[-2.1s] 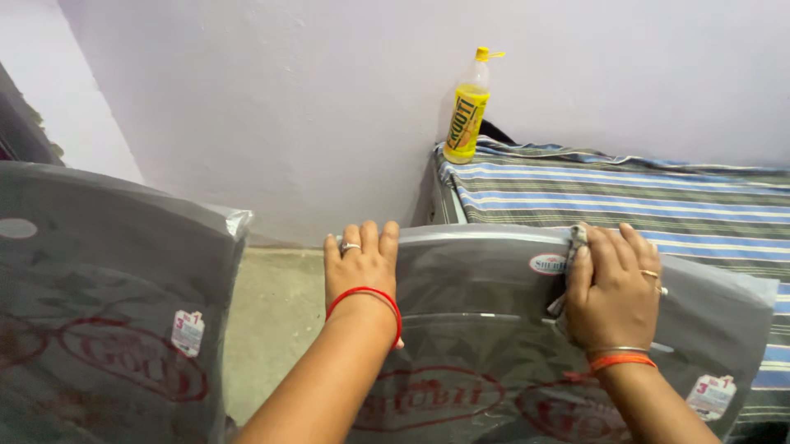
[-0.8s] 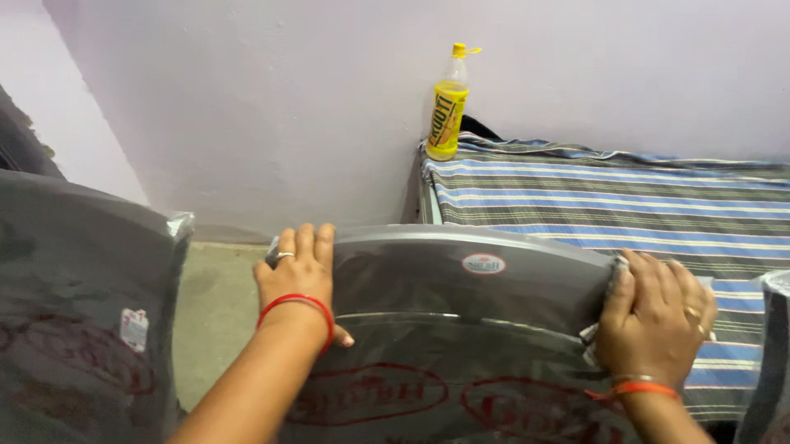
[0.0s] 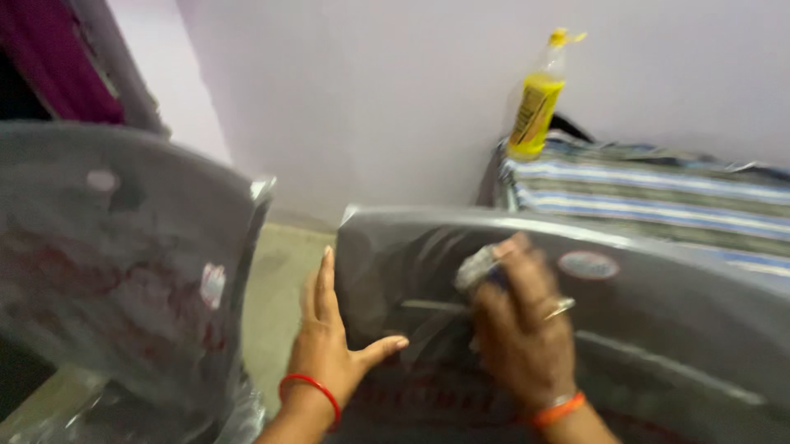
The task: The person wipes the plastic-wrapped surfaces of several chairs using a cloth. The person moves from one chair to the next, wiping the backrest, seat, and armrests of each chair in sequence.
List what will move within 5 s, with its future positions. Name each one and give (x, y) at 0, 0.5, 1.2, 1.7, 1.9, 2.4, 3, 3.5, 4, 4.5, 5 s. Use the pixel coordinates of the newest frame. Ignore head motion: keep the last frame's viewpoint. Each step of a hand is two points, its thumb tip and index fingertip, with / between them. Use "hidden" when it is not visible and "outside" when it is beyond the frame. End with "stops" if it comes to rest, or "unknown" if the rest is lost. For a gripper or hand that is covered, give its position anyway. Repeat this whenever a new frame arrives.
checked blue and white cloth: (489, 271) (421, 393) (411, 337) outside (519, 408) (551, 392) (616, 424) (605, 428) outside (720, 422) (614, 420)
left hand: (405, 339)/(319, 247) (374, 353)/(355, 324) (371, 355)/(358, 326) (373, 358)/(339, 311) (405, 403)/(408, 349) (436, 408)/(468, 360) (438, 414)/(483, 375) (477, 413)/(522, 379) (468, 426)/(528, 402) (491, 415)/(557, 406) (481, 431)/(542, 419)
right hand: (480, 294)/(484, 289) (397, 427)/(377, 397) (407, 377)/(385, 352) outside outside/(488, 426) outside/(515, 407) outside/(566, 431) outside/(562, 435) outside (652, 423)/(708, 398) outside/(577, 407)

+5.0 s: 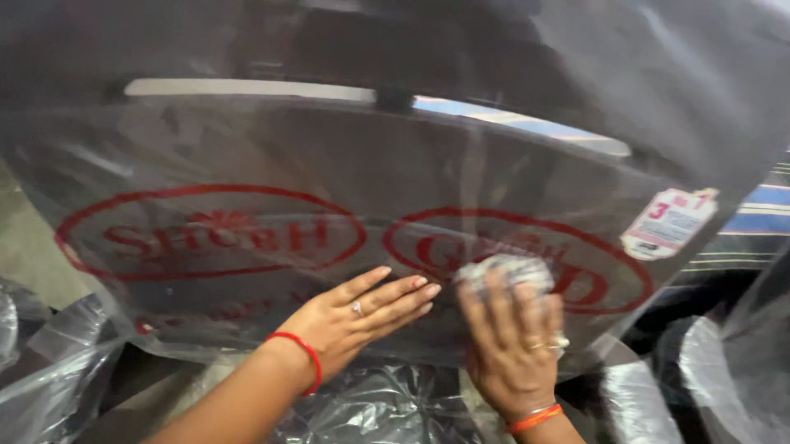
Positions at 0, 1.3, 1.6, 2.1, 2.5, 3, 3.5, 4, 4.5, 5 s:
checked blue and white cloth: (510, 286) (325, 340) (334, 342) (322, 334) (371, 344) (339, 350) (392, 352) (400, 373) (338, 386) (401, 382)
left hand: (366, 322)/(431, 298) (245, 371)/(254, 346) (286, 364)/(296, 336) (295, 386)/(295, 333) (302, 413)/(299, 333) outside/(304, 338) outside/(308, 336) outside/(305, 333) (290, 443)/(307, 333) (297, 443)/(307, 333)
right hand: (482, 322)/(470, 279) (316, 380)/(292, 352) (319, 390)/(303, 366) (325, 395)/(308, 347) (366, 384)/(349, 340) (311, 377)/(310, 341) (381, 387)/(385, 340) (382, 431)/(383, 374) (313, 436)/(306, 392) (385, 423)/(380, 380)

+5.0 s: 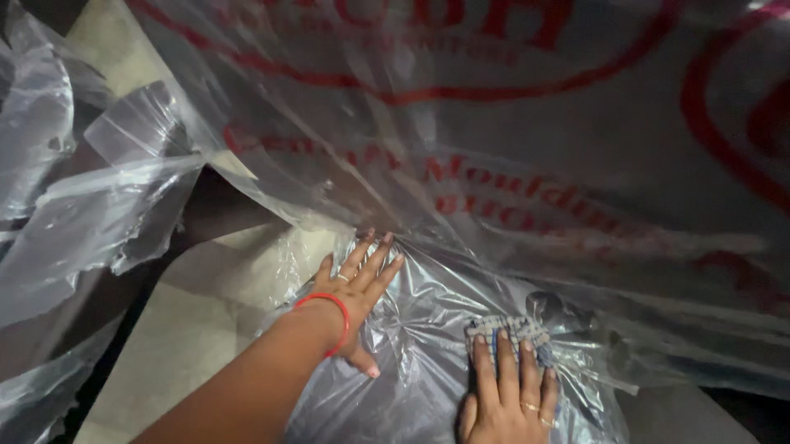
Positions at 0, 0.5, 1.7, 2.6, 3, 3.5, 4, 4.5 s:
checked blue and white cloth: (510, 348) (512, 343) (445, 339) (475, 351) (360, 304) (549, 365) (469, 284) (533, 334)
left hand: (369, 380)/(401, 254) (304, 319)/(305, 284) (281, 296)/(284, 292) (283, 296)/(287, 297) (288, 298)/(289, 299) (296, 305)/(296, 297) (403, 312)/(404, 258) (407, 314)/(409, 260)
right hand: (475, 389)/(483, 338) (475, 393)/(484, 342) (405, 370)/(420, 326) (440, 372)/(459, 331) (338, 348)/(341, 301) (511, 409)/(531, 356) (456, 337)/(450, 278) (502, 389)/(521, 334)

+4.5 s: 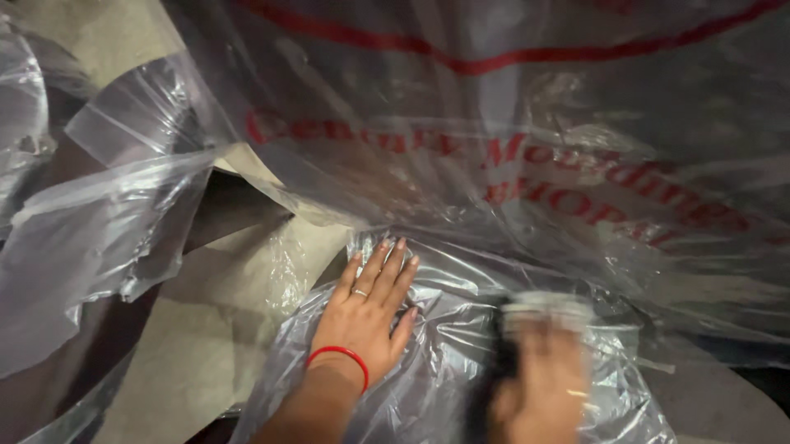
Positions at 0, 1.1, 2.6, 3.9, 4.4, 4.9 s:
checked blue and white cloth: (546, 321) (482, 366) outside outside outside outside
left hand: (416, 312)/(412, 255) (410, 304)/(410, 249) (203, 392)/(217, 366) outside/(361, 415) outside outside
right hand: (517, 379)/(534, 322) (456, 424)/(469, 370) outside outside outside outside

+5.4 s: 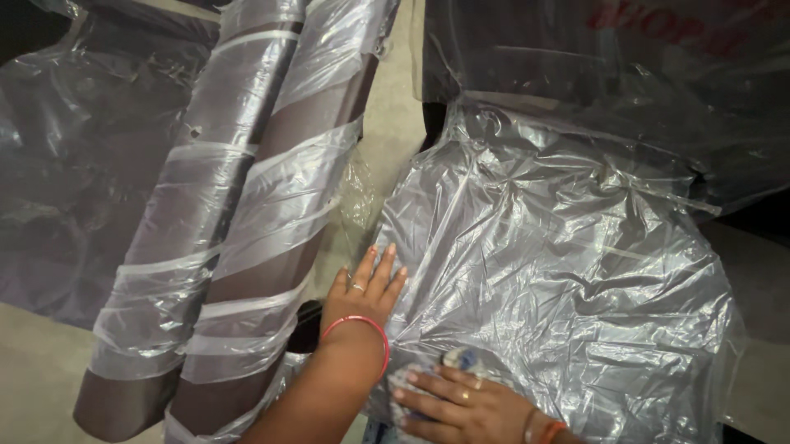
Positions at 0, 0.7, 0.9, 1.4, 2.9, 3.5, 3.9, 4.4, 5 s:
checked blue and white cloth: (438, 388) (536, 418) (536, 414) (472, 375) (678, 330) (669, 279) (592, 264) (725, 264) outside
left hand: (368, 313)/(403, 263) (344, 308)/(410, 268) (346, 311)/(411, 266) (352, 317)/(414, 264) (343, 365)/(417, 263) (344, 370)/(417, 268) (436, 310)/(446, 233) (492, 283)/(499, 242) (647, 213)/(648, 173)
right hand: (441, 436)/(407, 421) outside outside (450, 400)/(447, 346) (662, 349)/(685, 306) (629, 303)/(637, 261) (586, 300)/(581, 253) (708, 299)/(700, 248) outside

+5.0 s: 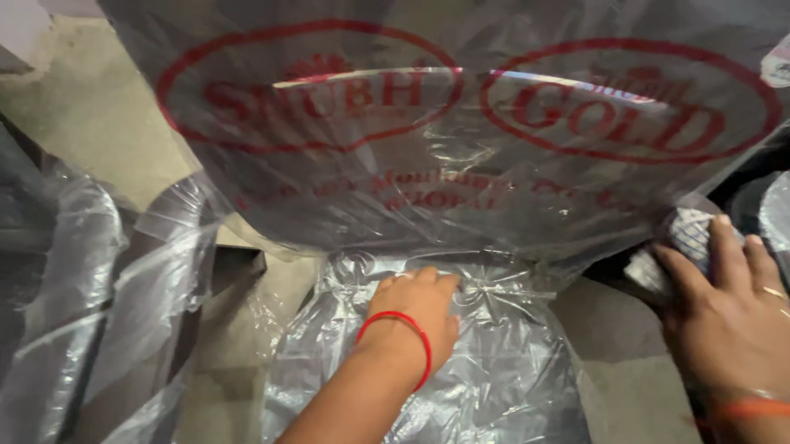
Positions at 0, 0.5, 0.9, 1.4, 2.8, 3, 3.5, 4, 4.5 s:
checked blue and white cloth: (685, 249) (686, 229) (682, 285) (744, 269) outside outside outside outside outside
left hand: (454, 323)/(450, 284) (456, 311)/(456, 282) (476, 314)/(480, 281) (586, 352)/(584, 312) outside/(786, 322) outside outside outside outside
right hand: (665, 301)/(667, 247) (677, 269)/(673, 224) (697, 331)/(673, 294) (733, 334)/(719, 310) outside outside outside outside outside

